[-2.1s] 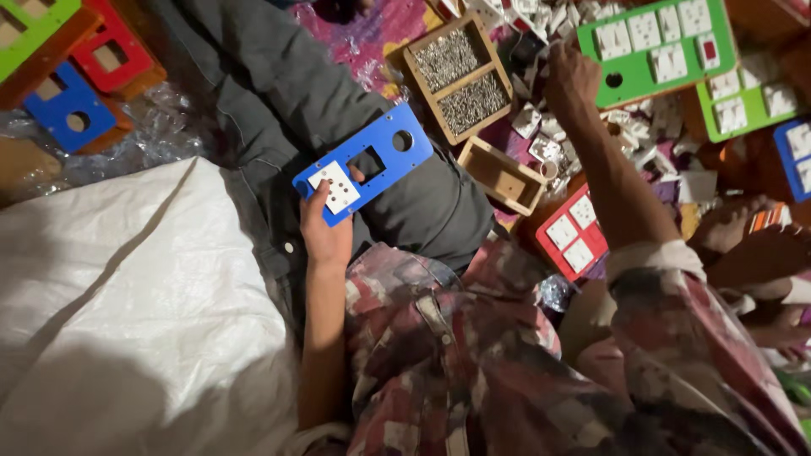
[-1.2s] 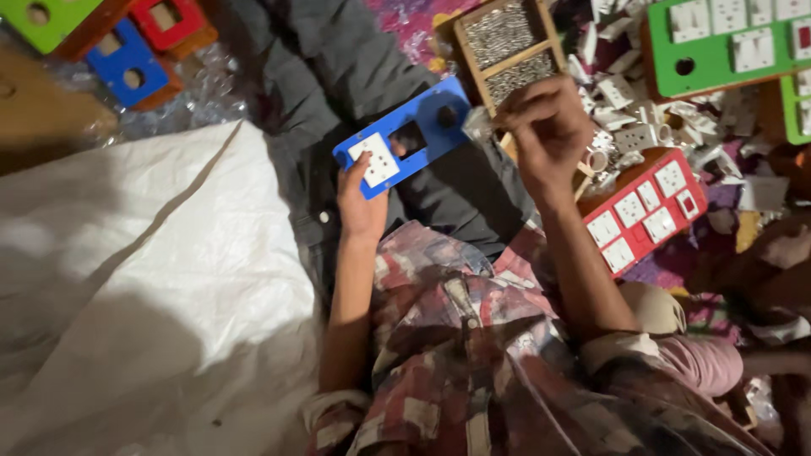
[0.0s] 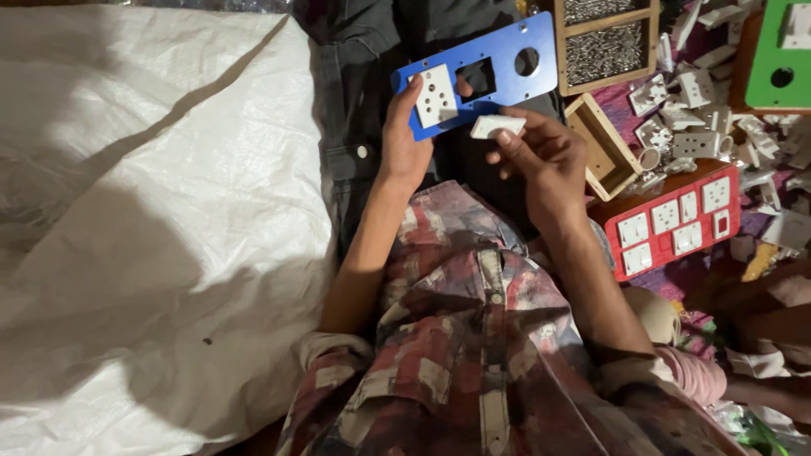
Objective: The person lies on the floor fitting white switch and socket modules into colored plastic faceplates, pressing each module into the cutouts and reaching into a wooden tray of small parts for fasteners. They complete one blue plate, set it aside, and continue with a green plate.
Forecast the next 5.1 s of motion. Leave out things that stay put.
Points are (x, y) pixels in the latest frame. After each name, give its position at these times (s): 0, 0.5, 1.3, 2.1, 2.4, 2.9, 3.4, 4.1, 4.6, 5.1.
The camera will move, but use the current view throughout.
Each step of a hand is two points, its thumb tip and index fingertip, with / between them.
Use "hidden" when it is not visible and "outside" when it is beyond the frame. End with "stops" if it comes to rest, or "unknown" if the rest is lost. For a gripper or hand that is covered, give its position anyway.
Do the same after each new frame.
blue faceplate with white socket: (475, 77) (486, 65) (493, 72) (505, 79) (498, 76) (490, 74) (491, 74) (484, 76) (470, 78) (473, 85)
white switch module: (498, 127) (515, 86) (480, 85) (492, 90) (488, 87) (479, 85) (479, 85) (475, 87) (463, 88) (464, 95)
left hand: (413, 79)/(449, 76) (431, 74)/(444, 63) (481, 97)/(460, 81) (491, 90)/(467, 84) (488, 90)/(459, 81) (480, 87)/(454, 81) (480, 88)/(455, 81) (475, 89)/(449, 84) (460, 96)/(434, 83) (461, 101)/(431, 93)
right hand: (501, 136)/(501, 117) (524, 101)/(514, 93) (490, 101)/(499, 82) (558, 77)/(555, 68) (623, 20)/(632, 8) (617, 17)/(614, 21) (614, 17)/(610, 11) (543, 39)/(541, 45) (468, 79)/(470, 67) (466, 86)/(480, 61)

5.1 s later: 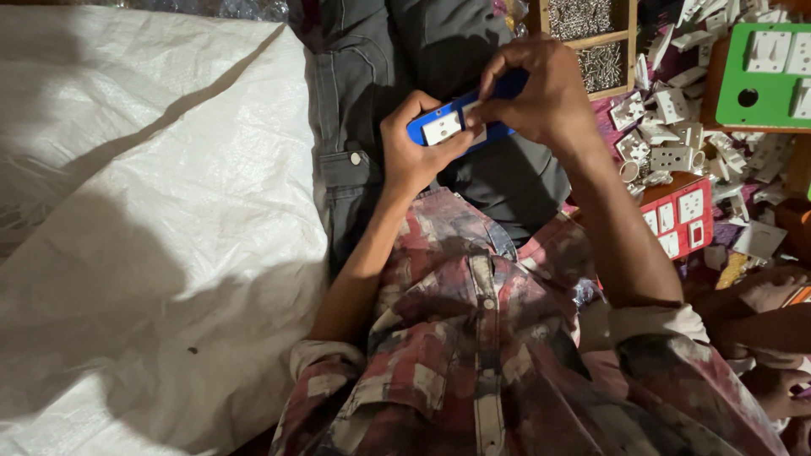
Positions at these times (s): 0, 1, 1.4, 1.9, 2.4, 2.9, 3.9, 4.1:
blue faceplate with white socket: (483, 114) (481, 106) (483, 97) (513, 90) (402, 34) (408, 36) (391, 39) (393, 41)
white switch module: (474, 123) (472, 116) (469, 108) (493, 101) (411, 61) (412, 63) (398, 64) (400, 65)
left hand: (471, 128)/(443, 120) (469, 124)/(439, 113) (468, 110)/(423, 77) (499, 130)/(487, 72) (405, 81)/(404, 49) (379, 80)/(417, 41) (360, 84)/(398, 55) (360, 83)/(399, 56)
right hand: (475, 115)/(490, 93) (472, 103)/(517, 63) (533, 59)/(531, 61) (569, 47)/(561, 59) outside outside/(580, 4) (427, 66)/(431, 51) (428, 66)/(432, 50)

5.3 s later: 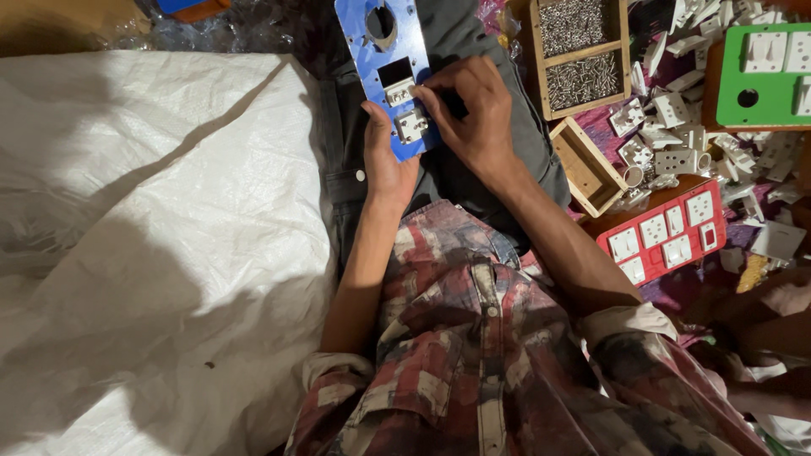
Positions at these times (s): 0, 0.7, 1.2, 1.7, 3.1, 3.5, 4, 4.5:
blue faceplate with white socket: (390, 72) (393, 75) (389, 70) (382, 71) (381, 73) (387, 65) (410, 87) (399, 86)
white switch module: (399, 94) (403, 94) (396, 91) (390, 94) (390, 95) (398, 85) (420, 111) (411, 107)
left hand: (363, 109)/(403, 86) (363, 108)/(400, 83) (357, 107)/(394, 78) (350, 110)/(393, 83) (349, 112)/(389, 83) (329, 117)/(378, 74) (414, 107)/(418, 88) (411, 103)/(409, 86)
right hand: (419, 93)/(432, 85) (404, 108)/(437, 81) (422, 98)/(428, 83) (420, 110)/(436, 89) (414, 114)/(434, 96) (421, 112)/(440, 69) (450, 121)/(447, 81) (562, 82)/(563, 70)

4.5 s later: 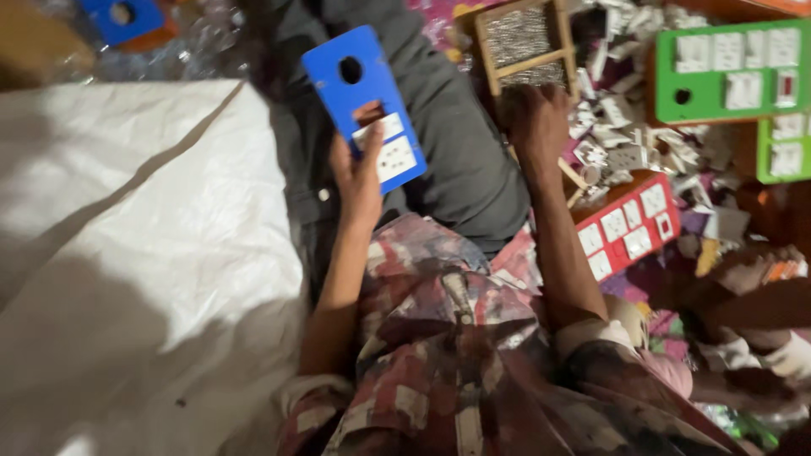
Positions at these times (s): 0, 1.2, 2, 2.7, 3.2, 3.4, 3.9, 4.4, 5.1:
blue faceplate with white socket: (365, 111) (364, 114) (374, 102) (454, 172) (368, 111) (379, 112) stops
white switch module: (379, 130) (376, 137) (387, 124) (462, 173) (371, 107) (383, 111) stops
left hand: (378, 127)/(374, 110) (386, 134)/(372, 110) (414, 156)/(331, 131) (448, 194)/(469, 149) (348, 122)/(387, 97) (364, 128)/(385, 98) (356, 132)/(380, 101) (356, 130)/(380, 102) (355, 125)/(385, 99)
right hand: (519, 97)/(519, 86) (405, 134)/(402, 126) (419, 127)/(412, 118) (488, 138)/(478, 134) (509, 42)/(511, 29) (502, 38)/(507, 41) (490, 55)/(494, 50) (491, 48)/(488, 48) (506, 33)/(504, 28)

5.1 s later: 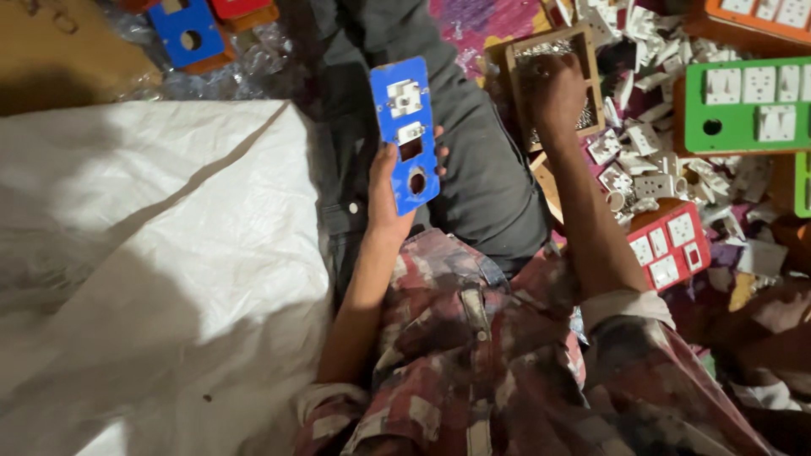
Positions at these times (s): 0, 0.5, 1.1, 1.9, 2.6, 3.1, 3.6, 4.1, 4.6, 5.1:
white switch module: (409, 132) (408, 129) (406, 127) (404, 131) (402, 132) (403, 132) (402, 132) (401, 134) (399, 135) (392, 132)
left hand: (387, 143)/(417, 120) (383, 140)/(418, 117) (379, 138)/(414, 123) (372, 141)/(410, 128) (367, 141)/(406, 125) (370, 141)/(403, 124) (370, 142)/(401, 124) (369, 143)/(408, 130) (365, 143)/(406, 129) (358, 142)/(396, 124)
right hand: (537, 61)/(535, 56) (540, 54)/(545, 54) (438, 125)/(440, 114) (426, 132)/(425, 119) (421, 134)/(428, 120) (424, 133)/(428, 120) (422, 134)/(426, 119) (420, 135)/(418, 122) (415, 145)/(433, 125) (412, 149)/(419, 115)

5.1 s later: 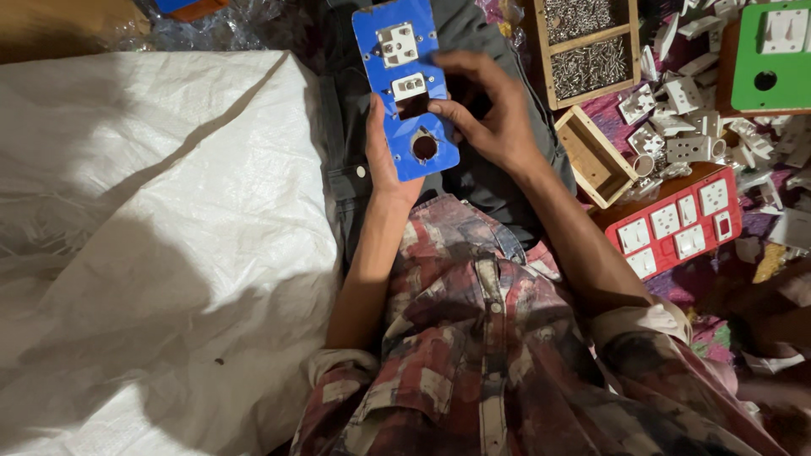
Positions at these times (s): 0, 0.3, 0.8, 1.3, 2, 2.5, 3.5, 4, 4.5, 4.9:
blue faceplate with white socket: (407, 89) (406, 88) (405, 88) (402, 89) (402, 87) (435, 75) (452, 118) (454, 92) (452, 96) (449, 97)
white switch module: (408, 86) (407, 86) (406, 87) (403, 86) (403, 87) (433, 76) (450, 117) (449, 92) (448, 97) (444, 99)
white switch module: hidden hidden hidden hidden hidden hidden hidden hidden (706, 29) (688, 24)
left hand: (370, 98)/(413, 77) (368, 100)/(415, 77) (367, 100)/(407, 76) (365, 99)/(410, 79) (364, 100)/(412, 77) (371, 124)/(424, 96) (448, 124)/(439, 93) (458, 101)/(431, 69) (458, 110)/(440, 82) (454, 109)/(439, 83)
right hand: (432, 106)/(441, 65) (433, 107)/(444, 87) (428, 108)/(442, 94) (433, 114)/(438, 78) (434, 110)/(448, 93) (467, 100)/(461, 68) (582, 39)/(587, 44) unknown

